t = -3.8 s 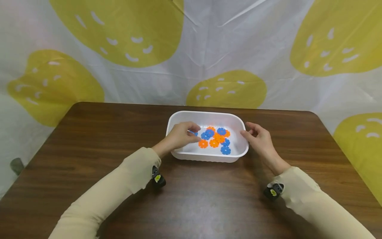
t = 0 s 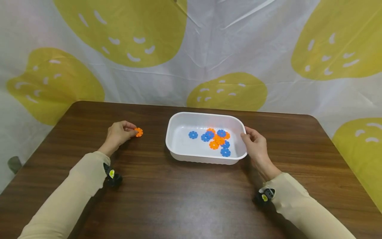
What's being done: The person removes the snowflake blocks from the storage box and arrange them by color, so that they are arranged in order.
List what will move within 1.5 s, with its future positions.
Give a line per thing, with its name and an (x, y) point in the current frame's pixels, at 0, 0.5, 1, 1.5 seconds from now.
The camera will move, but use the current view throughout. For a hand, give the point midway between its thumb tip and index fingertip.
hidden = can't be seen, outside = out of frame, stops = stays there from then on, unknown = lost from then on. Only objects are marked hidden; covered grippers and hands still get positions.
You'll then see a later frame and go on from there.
left hand: (142, 130) (141, 131) (141, 128) (185, 121)

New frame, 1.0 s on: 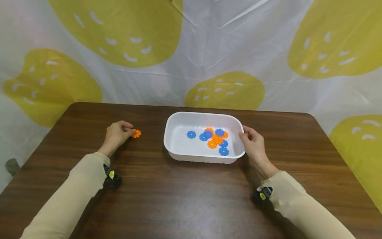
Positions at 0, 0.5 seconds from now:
left hand: (140, 128) (183, 121)

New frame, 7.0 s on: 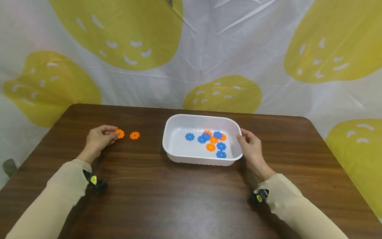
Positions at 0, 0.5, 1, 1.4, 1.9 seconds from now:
left hand: (124, 130) (125, 133) (125, 134) (136, 127) (186, 127)

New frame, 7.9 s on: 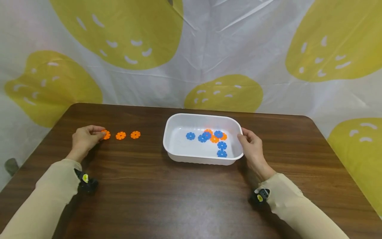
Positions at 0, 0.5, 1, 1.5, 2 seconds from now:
left hand: (113, 131) (112, 132) (112, 133) (129, 123) (181, 122)

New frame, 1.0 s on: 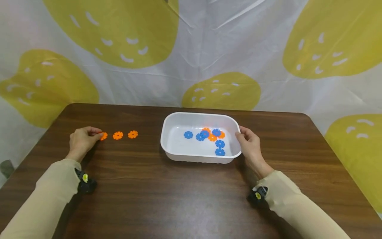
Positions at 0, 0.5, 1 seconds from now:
left hand: (110, 133) (126, 122) (179, 121)

